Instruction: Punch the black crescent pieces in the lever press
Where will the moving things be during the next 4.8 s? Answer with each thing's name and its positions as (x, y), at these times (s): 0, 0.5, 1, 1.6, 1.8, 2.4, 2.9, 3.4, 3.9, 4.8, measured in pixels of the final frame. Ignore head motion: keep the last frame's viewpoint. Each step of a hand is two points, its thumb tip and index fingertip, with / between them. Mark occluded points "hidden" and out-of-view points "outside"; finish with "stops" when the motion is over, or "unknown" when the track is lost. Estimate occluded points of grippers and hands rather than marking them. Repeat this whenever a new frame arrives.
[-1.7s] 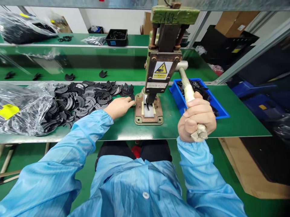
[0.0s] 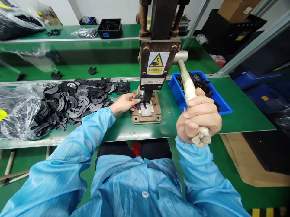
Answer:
tape-wrapped press lever: (189, 88) (189, 88) (240, 22) (259, 15) stops
black crescent piece with clip: (145, 104) (145, 104) (139, 107) (133, 135) (132, 137) (132, 133) (131, 136) (122, 92) (113, 72) (113, 72)
black crescent piece: (138, 100) (138, 100) (134, 106) (129, 132) (129, 133) (132, 129) (133, 135) (121, 93) hidden hidden
left hand: (143, 101)/(136, 102) (143, 101)/(138, 102) (139, 104)/(132, 107) (132, 132)/(127, 132) (132, 133)/(127, 133) (134, 134)/(126, 139) (135, 132)/(125, 134) (124, 89)/(119, 93) (123, 79)/(122, 77) (127, 121)/(126, 120)

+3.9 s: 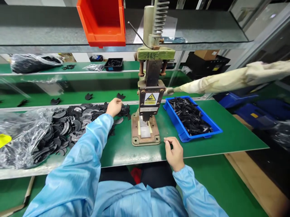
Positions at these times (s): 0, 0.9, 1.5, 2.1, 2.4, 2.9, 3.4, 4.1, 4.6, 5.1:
small black plastic clip: hidden (192, 128) (170, 152) (147, 148) (151, 146) (161, 142) (164, 151) (120, 146) (121, 161) (125, 167)
left hand: (124, 104)/(123, 103) (127, 144)/(126, 143) (138, 153)/(138, 144) (148, 144)/(148, 141) (150, 142)/(151, 138) (158, 138)/(158, 135) (162, 145)/(164, 140) (124, 143)/(129, 141) (124, 155)/(131, 153) (129, 162)/(133, 160)
right hand: (168, 143)/(165, 141) (190, 125)/(193, 124) (174, 146)/(173, 143) (152, 145)/(153, 144) (155, 143)/(155, 142) (170, 139)/(171, 141) (164, 140)/(165, 138) (188, 118)/(190, 113) (133, 157)/(130, 150) (136, 161)/(130, 159)

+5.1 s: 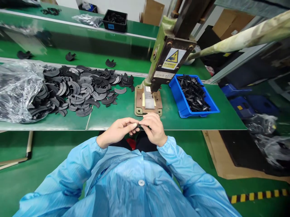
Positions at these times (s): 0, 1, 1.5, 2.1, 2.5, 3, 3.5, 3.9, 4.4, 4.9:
tape-wrapped press lever: (238, 40) (210, 77) (195, 84) (196, 85) (195, 85) (197, 86) (197, 84) stops
small black plastic clip: (139, 125) (155, 96) stops
black crescent piece: hidden hidden (126, 86) (134, 91) (141, 92) (152, 93) (151, 94) (155, 94) stops
black crescent piece: hidden hidden hidden hidden hidden hidden hidden hidden (131, 88) (125, 98)
left hand: (137, 125)/(140, 125) (147, 97)/(149, 98) (126, 90)/(125, 87) (128, 95)/(131, 92) (139, 93)/(134, 95) (152, 95)/(145, 95) (151, 96)/(147, 96) (135, 85)/(133, 82) (134, 89)/(134, 84) (123, 102)/(125, 95)
right hand: (142, 126)/(138, 123) (240, 85)/(226, 98) (198, 111)/(194, 114) stops

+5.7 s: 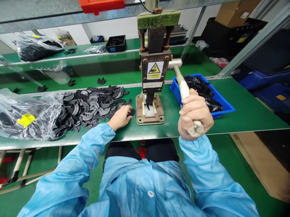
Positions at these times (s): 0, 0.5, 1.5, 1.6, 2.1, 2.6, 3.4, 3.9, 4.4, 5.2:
tape-wrapped press lever: (184, 89) (184, 89) (182, 89) (182, 88) (221, 23) (227, 31) stops
small black plastic clip: (148, 106) (148, 106) (148, 106) (148, 106) (146, 106) (141, 131) (139, 133) (143, 140) hidden hidden
black crescent piece: (147, 104) (147, 104) (147, 104) (147, 104) (144, 105) (136, 133) (135, 138) (139, 146) (134, 117) (126, 82)
black crescent piece: (131, 112) (130, 104) (142, 103) (142, 103) (140, 105) (137, 127) (139, 133) (138, 139) (134, 116) hidden
left hand: (131, 117)/(132, 110) (135, 111)/(128, 112) (146, 104)/(139, 104) (146, 105)/(140, 104) (146, 104)/(139, 105) (141, 126)/(134, 126) (140, 132)/(133, 135) (142, 133)/(141, 133) (138, 111)/(132, 114) (132, 92)/(131, 96)
right hand: (183, 118)/(184, 119) (183, 118)/(184, 119) (184, 116)/(185, 119) (184, 117)/(185, 119) (222, 48)/outside (141, 131)/(143, 124) (145, 137)/(143, 134) (146, 141)/(146, 135) (166, 125)/(164, 123) (171, 121)/(168, 121)

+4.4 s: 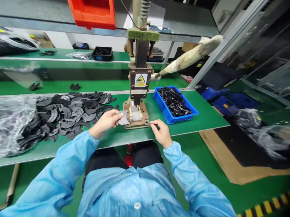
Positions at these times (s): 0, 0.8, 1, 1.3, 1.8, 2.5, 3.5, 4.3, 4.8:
tape-wrapped press lever: (186, 60) (186, 60) (186, 60) (186, 60) (186, 60) (186, 60) (186, 61) (164, 97) (163, 96)
black crescent piece: (123, 118) (116, 87) stops
small black plastic clip: hidden hidden hidden (182, 107) (183, 106) (136, 141) (134, 108) stops
left hand: (126, 114)/(121, 117) (120, 97)/(119, 101) (121, 119)/(118, 126) (118, 126)/(116, 130) (119, 127)/(117, 131) (135, 145)/(136, 140) (131, 109)/(130, 109) (111, 106)/(113, 103) (113, 121)/(112, 115)
right hand: (151, 126)/(149, 124) (155, 123)/(152, 123) (157, 122)/(155, 122) (179, 106)/(181, 107) (182, 106)/(183, 106) (139, 142)/(139, 140) (204, 67)/(210, 38) (163, 116)/(165, 119) (163, 116)/(166, 119)

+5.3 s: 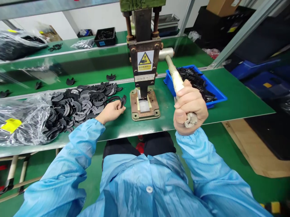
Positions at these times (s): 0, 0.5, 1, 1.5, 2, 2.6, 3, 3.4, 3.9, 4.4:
tape-wrapped press lever: (178, 81) (176, 82) (176, 82) (177, 82) (179, 81) (180, 82) (183, 81) (183, 80) (184, 82) (191, 75)
black crescent piece: (123, 101) (137, 98) (139, 98) (140, 100) stops
black crescent piece: hidden hidden hidden hidden (120, 102) (122, 99) (127, 97) (135, 99) stops
left hand: (127, 109)/(118, 109) (141, 99)/(135, 98) (144, 98)/(139, 96) (144, 95)/(140, 97) (117, 102)/(116, 98) (121, 104)/(123, 99) (130, 99)/(126, 102) (139, 99)/(136, 100) stops
right hand: (177, 110)/(179, 113) (177, 110)/(178, 112) (178, 110)/(179, 112) (175, 111)/(178, 112) (176, 111)/(179, 110) (176, 112)/(180, 111) (174, 111)/(180, 111) (174, 112)/(179, 111) (175, 110)/(182, 112) (183, 97)/(189, 92)

